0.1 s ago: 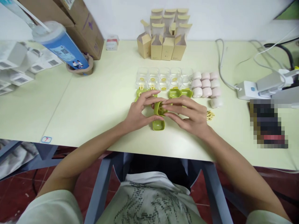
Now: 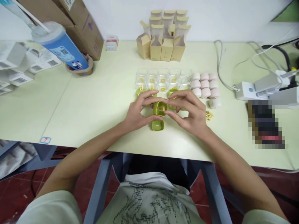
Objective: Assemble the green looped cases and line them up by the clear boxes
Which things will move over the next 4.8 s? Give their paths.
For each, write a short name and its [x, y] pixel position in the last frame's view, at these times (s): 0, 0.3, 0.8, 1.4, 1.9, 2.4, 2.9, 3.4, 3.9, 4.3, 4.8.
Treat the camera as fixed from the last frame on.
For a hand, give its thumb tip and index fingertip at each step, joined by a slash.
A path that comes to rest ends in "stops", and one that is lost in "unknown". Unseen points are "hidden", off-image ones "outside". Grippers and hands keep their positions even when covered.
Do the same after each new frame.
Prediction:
green plastic case: [160, 109] [160, 110] [160, 111] [161, 110] [160, 111] [160, 114] [160, 113] [163, 109] [167, 111] [165, 117] [165, 117]
left hand: [164, 124]/[159, 93] [165, 123]/[159, 94] [165, 123]/[161, 96] [164, 126]/[159, 94] [164, 128]/[159, 96] [165, 130]/[163, 97] [165, 131]/[163, 97] [164, 121]/[157, 94] [158, 118]/[161, 96] [164, 112]/[157, 113] [159, 109]/[153, 112]
right hand: [166, 113]/[163, 106] [167, 112]/[163, 108] [167, 111]/[164, 109] [167, 111]/[165, 110] [165, 116]/[161, 118] [162, 118]/[161, 121] [164, 118]/[160, 120] [163, 111]/[165, 101] [163, 114]/[168, 107] [159, 119]/[163, 111] [159, 120]/[163, 113]

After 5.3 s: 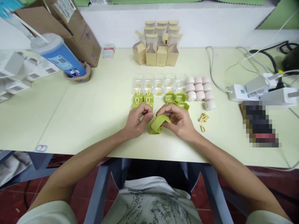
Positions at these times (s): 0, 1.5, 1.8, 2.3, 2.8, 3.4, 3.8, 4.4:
green plastic case: [159, 122] [161, 97] stops
green plastic case: [155, 130] [155, 130] [155, 130] [155, 130] [155, 129] [159, 125] [160, 117] [158, 120]
small yellow loop: [154, 116] hidden hidden hidden [159, 94] stops
small yellow loop: [202, 129] hidden hidden hidden [201, 129] [167, 130] [154, 113] hidden
left hand: [154, 115]/[149, 117] [132, 90]/[127, 90] [133, 94]/[131, 93] [133, 94]/[132, 93] [159, 138]/[160, 124] [161, 132]/[164, 120] [158, 126]/[158, 107] [159, 129]/[159, 106]
right hand: [157, 124]/[159, 118] [167, 99]/[162, 96] [164, 98]/[161, 98] [164, 101]/[157, 100] [202, 122]/[203, 121] [170, 130]/[170, 130] [162, 114]/[160, 116] [158, 124]/[157, 123]

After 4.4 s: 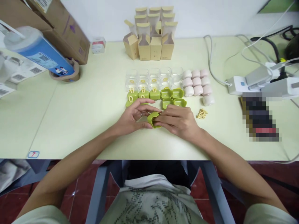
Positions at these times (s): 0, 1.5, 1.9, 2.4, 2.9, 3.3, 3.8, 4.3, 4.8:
green plastic case: [153, 119] [163, 116] [159, 125] [159, 125] [152, 117] [157, 102] [154, 105] stops
small yellow loop: hidden [156, 112] [152, 120] [151, 120] [153, 112] [154, 107] [155, 101] stops
left hand: [154, 129]/[154, 104] [154, 121]/[157, 111] [154, 119]/[151, 121] [153, 118]/[148, 121] [145, 110]/[149, 111] [130, 99]/[131, 98] [135, 109]/[134, 103] [135, 108]/[133, 102] [134, 107]/[132, 100]
right hand: [154, 123]/[153, 123] [157, 123]/[161, 113] [153, 134]/[157, 120] [151, 133]/[157, 120] [159, 119]/[149, 111] [160, 111]/[156, 103] [161, 108]/[152, 106] [157, 107]/[153, 103] [155, 108]/[153, 103]

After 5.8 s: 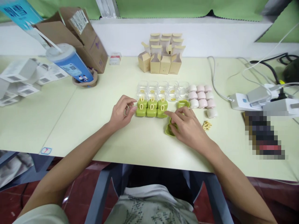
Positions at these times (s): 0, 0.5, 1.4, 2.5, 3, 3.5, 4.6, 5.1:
green plastic case: [173, 121] [162, 128] [154, 108] [159, 123] [160, 125] [159, 121] [161, 126] [162, 117]
green plastic case: [170, 129] [160, 129] stops
small yellow loop: hidden hidden [206, 123] hidden hidden hidden hidden [161, 117]
left hand: [135, 107]/[136, 103] [140, 119]/[142, 117] [156, 114]/[159, 99] [162, 129]/[169, 115] [163, 132]/[172, 116] [165, 131]/[169, 111] [166, 134]/[175, 118] [166, 128]/[166, 106]
right hand: [173, 122]/[163, 112] [168, 126]/[166, 124] [205, 131]/[199, 127] [165, 125]/[161, 128] [166, 128]/[161, 130] [167, 127]/[161, 125] [164, 134]/[163, 134] [173, 117]/[172, 110]

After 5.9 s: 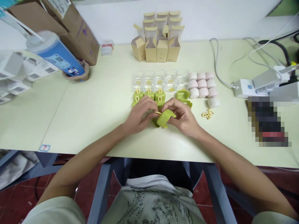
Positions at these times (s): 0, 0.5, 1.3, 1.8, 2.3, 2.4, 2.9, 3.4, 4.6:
green plastic case: [166, 118] [166, 117] [161, 115] [171, 92] [170, 96] stops
small yellow loop: [158, 113] [158, 111] [155, 107] [165, 97] [172, 90] stops
left hand: [160, 116]/[158, 114] [159, 114]/[155, 113] [154, 108]/[154, 108] [126, 82]/[127, 83] [131, 91]/[131, 86] [132, 92]/[132, 86] [135, 92]/[134, 87] [134, 88]/[132, 86] [138, 88]/[135, 84]
right hand: [158, 123]/[163, 112] [161, 120]/[164, 111] [163, 118]/[161, 108] [172, 100]/[171, 91] [174, 98]/[168, 94] [174, 98]/[168, 95] [176, 99]/[168, 98] [175, 99]/[169, 96] [162, 113]/[162, 114]

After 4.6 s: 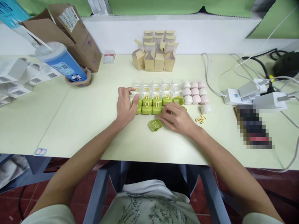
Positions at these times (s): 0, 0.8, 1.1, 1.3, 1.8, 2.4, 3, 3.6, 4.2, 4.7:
green plastic case: [155, 125] [160, 127] [162, 130] [161, 130] [160, 124] [157, 122] [160, 118] [164, 121] [169, 126] [170, 132]
small yellow loop: hidden [199, 120] [200, 121] [198, 121] [177, 126] [169, 121] [160, 117] [160, 120] [161, 123] [160, 128]
left hand: [138, 95]/[135, 91] [159, 132]/[165, 127] [161, 136]/[168, 127] [161, 137]/[168, 128] [159, 131]/[168, 118] [159, 130]/[162, 112] [161, 127]/[162, 109] [161, 132]/[164, 110] [160, 123]/[155, 122] [158, 129]/[155, 129]
right hand: [159, 117]/[159, 119] [203, 125]/[204, 122] [198, 123]/[199, 122] [198, 123]/[199, 124] [181, 128]/[176, 126] [161, 124]/[159, 128] [163, 118]/[164, 113] [161, 124]/[165, 116] [161, 128]/[163, 121] [165, 131]/[164, 127]

